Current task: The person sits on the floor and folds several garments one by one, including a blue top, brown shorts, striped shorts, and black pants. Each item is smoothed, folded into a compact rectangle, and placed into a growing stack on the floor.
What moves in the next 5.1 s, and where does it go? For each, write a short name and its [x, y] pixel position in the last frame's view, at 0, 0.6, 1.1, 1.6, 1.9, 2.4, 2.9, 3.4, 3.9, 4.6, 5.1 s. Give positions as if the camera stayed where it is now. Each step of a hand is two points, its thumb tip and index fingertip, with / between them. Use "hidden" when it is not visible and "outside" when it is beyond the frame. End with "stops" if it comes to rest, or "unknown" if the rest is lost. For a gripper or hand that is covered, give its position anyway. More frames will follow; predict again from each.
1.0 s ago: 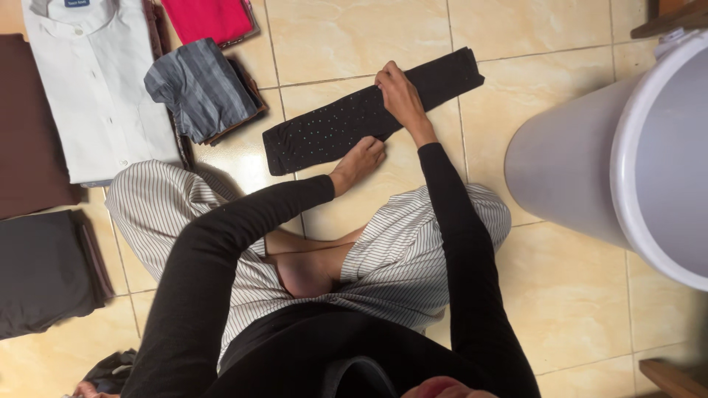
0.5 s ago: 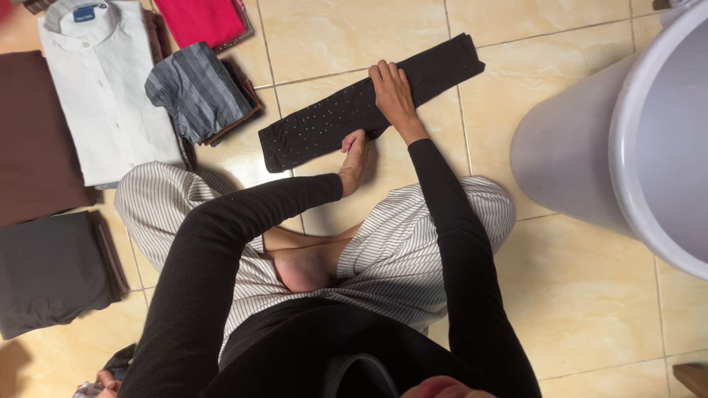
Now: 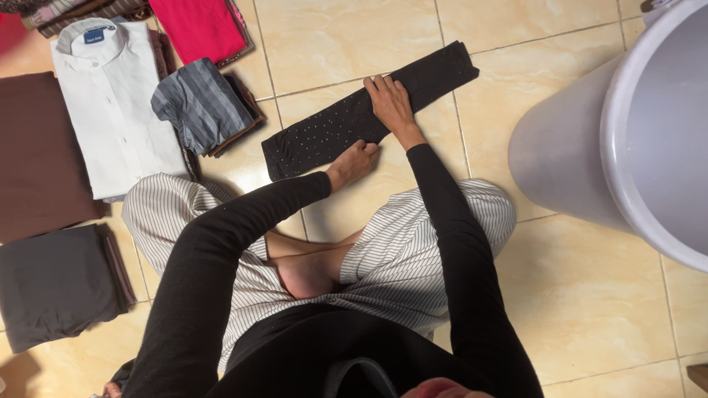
small black studded pants: [367, 115] [378, 110] [379, 105] [373, 117] [372, 124] [370, 118] [365, 121] [371, 117] [376, 127] [361, 100] [371, 80]
left hand: [356, 163]/[360, 156] [394, 131]/[399, 122] [390, 137]/[399, 123] [356, 137]/[348, 107] [333, 155]/[325, 125] [311, 150]/[296, 126] [312, 152]/[297, 126] [317, 143]/[304, 122] [378, 125]/[369, 103] [337, 6]/outside [334, 116]/[322, 104]
right hand: [378, 91]/[371, 79] [441, 69]/[435, 61] [410, 63]/[406, 62] [390, 112]/[390, 82] [440, 88]/[458, 59] [320, 163]/[310, 133] [441, 80]/[458, 51] [438, 83]/[469, 58] [386, 149]/[390, 143] [403, 61]/[428, 46] [376, 133]/[383, 119]

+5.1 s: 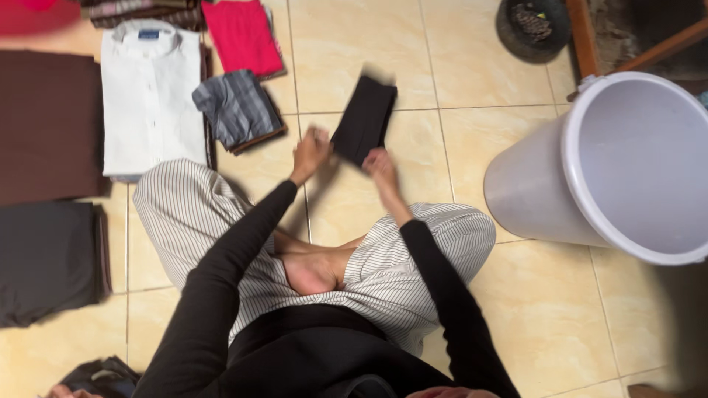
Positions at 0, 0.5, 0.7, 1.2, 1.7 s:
small black studded pants: [364, 119] [350, 147] [342, 147] [339, 165] [337, 172]
left hand: [331, 143]/[322, 134] [321, 172]/[311, 164] [314, 180]/[304, 173] [320, 166]/[325, 166] [321, 170]/[317, 161]
right hand: [363, 161]/[370, 151] [343, 201]/[340, 171] [331, 204]/[330, 170] [330, 207]/[326, 197] [337, 149]/[339, 134]

